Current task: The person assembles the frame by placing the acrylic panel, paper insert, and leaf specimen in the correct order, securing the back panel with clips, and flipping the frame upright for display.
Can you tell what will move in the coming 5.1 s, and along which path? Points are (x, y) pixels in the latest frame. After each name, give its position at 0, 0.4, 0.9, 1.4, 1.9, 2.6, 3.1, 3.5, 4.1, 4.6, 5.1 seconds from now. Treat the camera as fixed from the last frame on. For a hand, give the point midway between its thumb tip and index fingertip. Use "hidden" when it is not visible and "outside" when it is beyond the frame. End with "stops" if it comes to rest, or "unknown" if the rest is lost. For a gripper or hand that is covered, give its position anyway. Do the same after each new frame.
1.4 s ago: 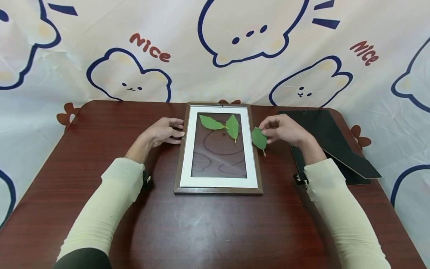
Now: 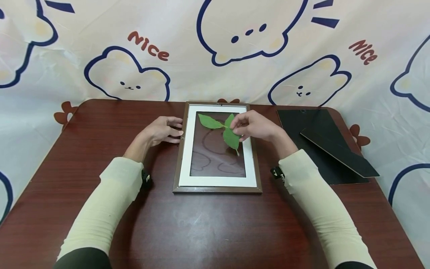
dark green oval leaf: (231, 139) (225, 140) (218, 141) (215, 143) (214, 144) stops
right hand: (228, 131) (221, 133) (213, 134) (209, 135) (209, 137) (209, 139) (209, 139) (209, 134) (220, 122) (234, 116) (245, 116)

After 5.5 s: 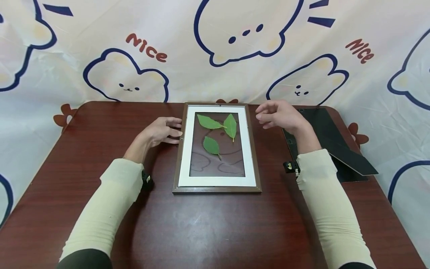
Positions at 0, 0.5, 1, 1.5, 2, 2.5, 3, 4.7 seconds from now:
right hand: (253, 116) (260, 117) (270, 120) (286, 121) (295, 126) (305, 131) (316, 136) (342, 156)

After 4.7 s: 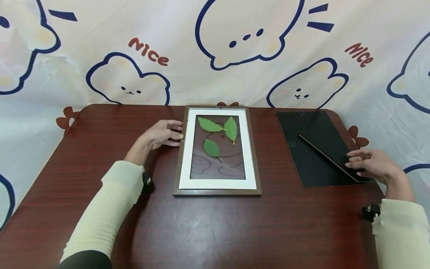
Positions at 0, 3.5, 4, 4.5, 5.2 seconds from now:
black frame back panel with stand: (320, 146) hidden (312, 142) (312, 140) (312, 137)

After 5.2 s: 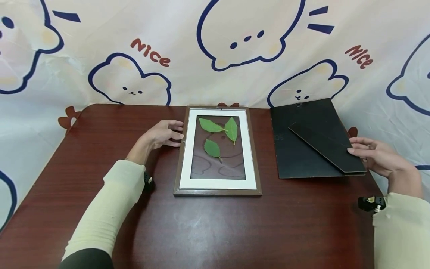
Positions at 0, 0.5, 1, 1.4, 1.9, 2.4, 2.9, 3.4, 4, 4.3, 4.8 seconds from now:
black frame back panel with stand: (312, 137) (312, 135) (304, 134) (300, 132) (291, 129) (279, 125) (265, 126) (256, 126) (242, 131) (238, 133) (232, 136)
right hand: (344, 146) (346, 139) (339, 141) (334, 140) (324, 139) (312, 135) (298, 135) (287, 133) (274, 137) (268, 137) (261, 138)

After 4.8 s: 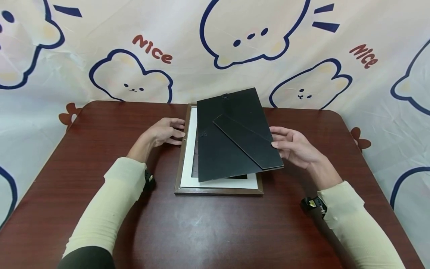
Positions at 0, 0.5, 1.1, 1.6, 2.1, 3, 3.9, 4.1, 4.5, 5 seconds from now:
black frame back panel with stand: (234, 134) (231, 137) (227, 136) (224, 138) (221, 139) (220, 140) (220, 144) stops
right hand: (264, 137) (260, 138) (254, 137) (252, 141) (249, 144) (248, 147) (249, 152) (249, 152) stops

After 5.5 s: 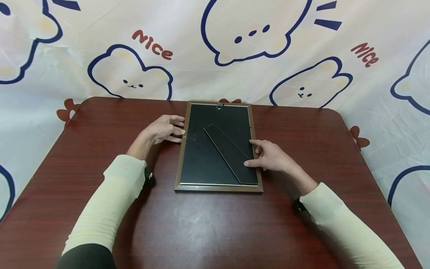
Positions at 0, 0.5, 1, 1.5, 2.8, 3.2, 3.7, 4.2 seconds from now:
right hand: (244, 152) (235, 154) (224, 159) (213, 168) (215, 169) (215, 168) (216, 167) (219, 158)

